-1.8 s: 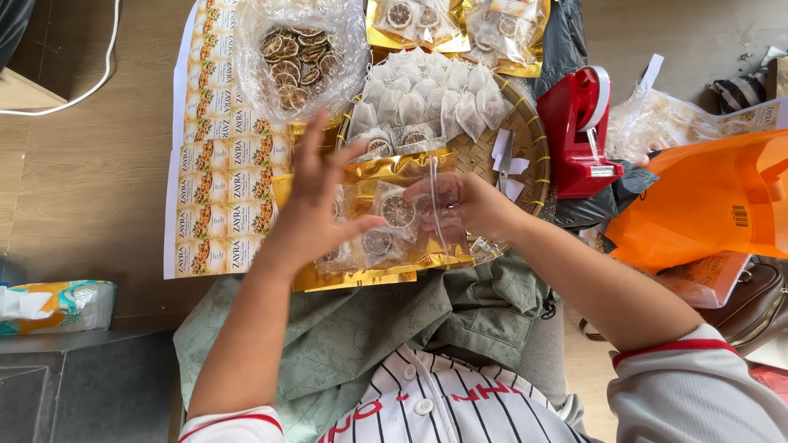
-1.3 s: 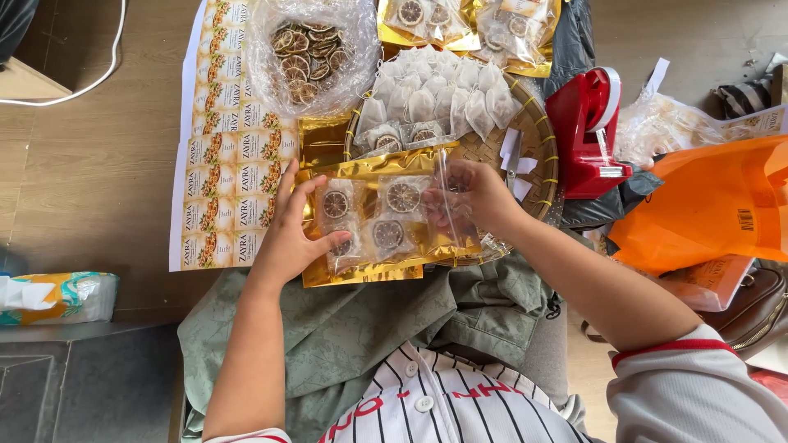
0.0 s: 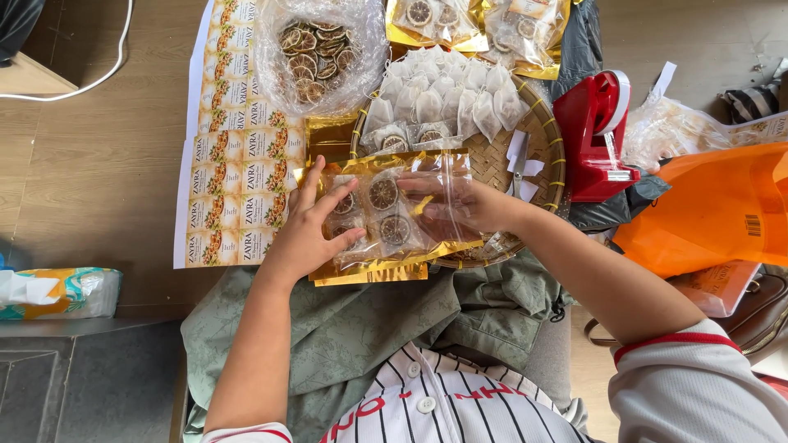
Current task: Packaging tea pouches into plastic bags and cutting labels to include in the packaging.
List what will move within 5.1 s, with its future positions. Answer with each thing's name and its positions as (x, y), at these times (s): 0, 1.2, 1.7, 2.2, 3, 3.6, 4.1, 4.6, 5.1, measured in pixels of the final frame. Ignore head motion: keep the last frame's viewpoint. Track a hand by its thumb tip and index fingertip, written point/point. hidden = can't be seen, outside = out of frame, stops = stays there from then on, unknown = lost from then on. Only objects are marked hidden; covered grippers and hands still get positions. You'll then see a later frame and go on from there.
left hand: (365, 235)/(357, 183) (368, 236)/(356, 183) (369, 237)/(355, 183) (369, 237)/(357, 184) (400, 250)/(369, 180) (402, 249)/(392, 185) (448, 281)/(494, 199) (442, 254)/(491, 174) (436, 245)/(477, 162)
right hand: (426, 213)/(400, 187) (430, 226)/(396, 208) (438, 219)/(415, 215) (437, 229)/(412, 225) (439, 229)/(417, 217) (441, 230)/(411, 198) (445, 236)/(420, 211) (442, 234)/(428, 216) (487, 183)/(465, 185)

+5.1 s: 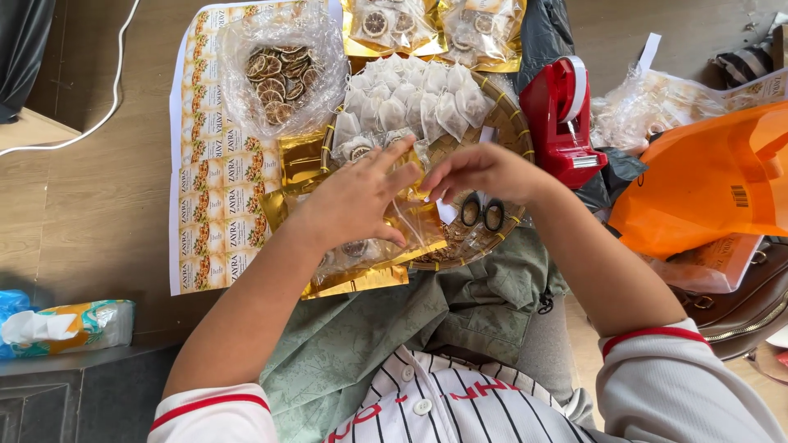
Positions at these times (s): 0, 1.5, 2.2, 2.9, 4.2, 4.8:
gold zip bag with clear front: (355, 219) (352, 227) (358, 230) (346, 233) stops
wrapped tea sachet with citrus slice: hidden hidden (373, 218) (346, 234) (324, 243) (320, 245)
left hand: (404, 249)/(433, 164) (405, 253)/(435, 167) (339, 275)/(322, 207) (343, 271)/(323, 202) (342, 272)/(326, 202) (345, 272)/(319, 192)
right hand: (449, 182)/(427, 187) (404, 216)/(398, 193) (393, 208)/(388, 194) (375, 236)/(358, 225) (380, 245)/(367, 242) (376, 249)/(343, 242)

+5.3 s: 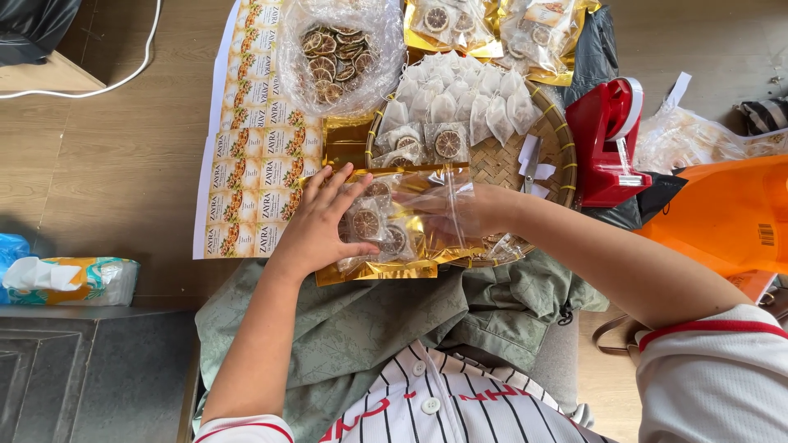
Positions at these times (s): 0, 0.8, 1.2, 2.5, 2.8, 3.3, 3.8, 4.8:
gold zip bag with clear front: (389, 218) (417, 197) (409, 191) (407, 188) (403, 185) (389, 167) (390, 169) (399, 199)
wrapped tea sachet with citrus slice: (364, 223) (383, 202) hidden hidden hidden hidden hidden hidden
wrapped tea sachet with citrus slice: (447, 144) hidden hidden hidden hidden (451, 143) (458, 156) (482, 207)
left hand: (381, 256)/(369, 176) (395, 237)/(382, 157) (464, 265)/(503, 186) (439, 233)/(441, 174) (422, 232)/(421, 179) (399, 213)/(376, 158) (406, 215)/(381, 163) (440, 267)/(475, 186)
right hand: (431, 227)/(408, 216) (472, 235)/(446, 156) (470, 216)/(451, 171) (490, 201)/(510, 135) (491, 201)/(505, 141) (451, 162)/(438, 115) (451, 168)/(445, 140) (466, 211)/(471, 203)

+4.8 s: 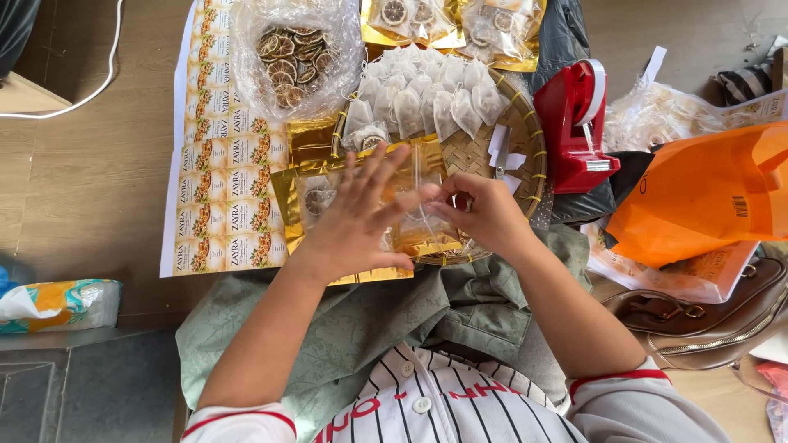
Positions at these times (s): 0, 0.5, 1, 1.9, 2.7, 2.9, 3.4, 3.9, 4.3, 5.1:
gold zip bag with clear front: (364, 203) (363, 209) (364, 213) (364, 211) (360, 193) (362, 189) (355, 182) (338, 178) (341, 179) (363, 196)
wrapped tea sachet with citrus slice: (446, 207) (410, 221) (404, 228) (394, 235) (384, 211) hidden hidden hidden hidden hidden
wrapped tea sachet with citrus slice: (369, 141) (369, 141) (369, 141) (369, 141) hidden hidden hidden hidden hidden (500, 134)
left hand: (412, 269)/(437, 186) (388, 270)/(371, 188) (387, 271)/(375, 190) (388, 274)/(376, 190) (399, 252)/(398, 189) (414, 265)/(434, 174) (409, 233)/(403, 178) (372, 218)/(346, 159) (376, 219)/(351, 165) (428, 248)/(444, 192)
right hand: (435, 210)/(439, 202) (457, 218)/(443, 211) (430, 233)/(428, 220) (414, 241)/(412, 223) (413, 187)/(402, 183) (417, 191)/(405, 185) (446, 130)/(440, 105) (376, 176)/(367, 147) (378, 164)/(367, 143) (497, 148)/(519, 137)

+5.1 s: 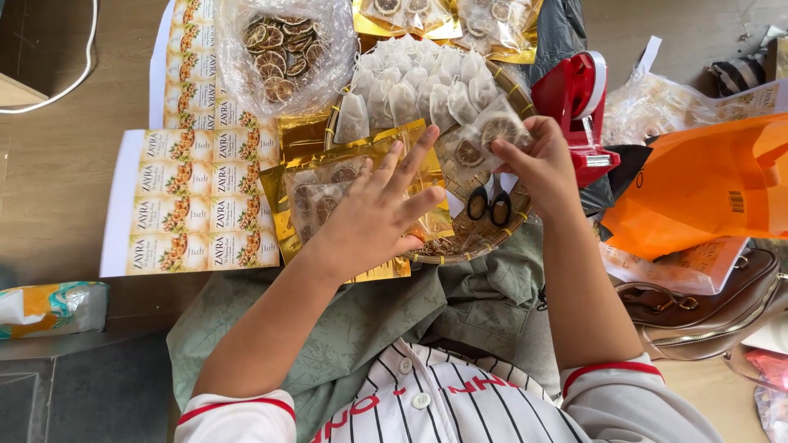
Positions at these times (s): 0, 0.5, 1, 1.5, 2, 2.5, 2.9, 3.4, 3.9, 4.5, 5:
wrapped tea sachet with citrus slice: (497, 130) (495, 154) (450, 187) (410, 182) (398, 199) (392, 180) (389, 181) (385, 178) (392, 185) (392, 176) (384, 175)
left hand: (425, 249)/(441, 192) (420, 254)/(439, 203) (410, 267)/(428, 174) (372, 255)/(347, 158) (393, 241)/(374, 171) (398, 242)/(368, 167) (397, 239)/(375, 171) (397, 241)/(386, 185) (399, 241)/(388, 181) (399, 242)/(382, 174) (400, 244)/(382, 175)
right hand: (494, 145)/(516, 133) (494, 162)/(519, 144) (432, 195)/(446, 181) (436, 198)/(430, 165) (431, 210)/(417, 178) (414, 192)/(427, 172) (409, 193)/(414, 171) (420, 209)/(413, 191) (415, 215)/(416, 201) (416, 194)/(416, 168) (412, 195)/(404, 174)

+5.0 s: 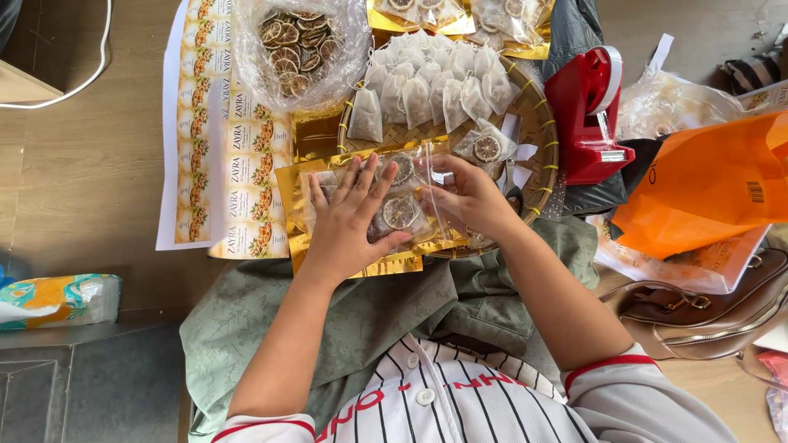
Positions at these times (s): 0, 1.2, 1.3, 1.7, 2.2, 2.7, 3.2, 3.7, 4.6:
wrapped tea sachet with citrus slice: (486, 148) (486, 148) (486, 148) (486, 148) (486, 148) (488, 151) (468, 183) (455, 192) (442, 196)
left hand: (413, 237)/(396, 168) (405, 220)/(407, 173) (405, 221)/(407, 172) (407, 224)/(408, 173) (404, 223)/(403, 172) (405, 225)/(403, 173) stops
right hand: (426, 189)/(417, 168) (411, 218)/(409, 166) (411, 224)/(407, 164) (415, 216)/(409, 159) (456, 183)/(450, 154) (489, 157)/(502, 113) (476, 194)/(493, 168) (468, 197)/(479, 171) (452, 208)/(461, 180)

